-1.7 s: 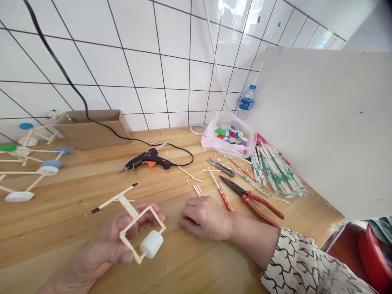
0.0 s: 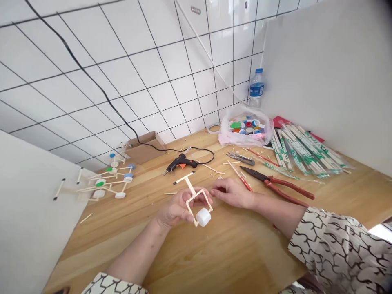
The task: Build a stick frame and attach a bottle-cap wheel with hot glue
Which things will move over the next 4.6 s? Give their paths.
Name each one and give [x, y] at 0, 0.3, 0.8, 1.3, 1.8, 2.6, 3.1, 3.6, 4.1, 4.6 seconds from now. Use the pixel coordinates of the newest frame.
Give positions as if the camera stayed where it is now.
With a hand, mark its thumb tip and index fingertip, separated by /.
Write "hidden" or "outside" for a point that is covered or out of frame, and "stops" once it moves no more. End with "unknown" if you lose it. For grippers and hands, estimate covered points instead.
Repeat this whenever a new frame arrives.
wooden stick frame with white bottle-cap wheel: [195, 197] [197, 191] [196, 193] [197, 196] [197, 197] [198, 197] [198, 197] [200, 194] [204, 190] [205, 186]
left hand: [194, 226]/[209, 196] [193, 217]/[209, 189] [191, 217]/[209, 180] [191, 222]/[211, 182] [191, 224]/[212, 183] [191, 222]/[212, 182] [192, 220]/[212, 183] [195, 218]/[211, 183] [203, 212]/[204, 196] [203, 200]/[203, 184]
right hand: [210, 193]/[215, 199] [211, 182]/[213, 189] [207, 189]/[206, 192] [205, 192]/[205, 196] [206, 194]/[206, 198] [205, 195]/[206, 199] [205, 195]/[207, 198] [207, 191]/[210, 195] [210, 187]/[213, 190] [211, 185]/[215, 188]

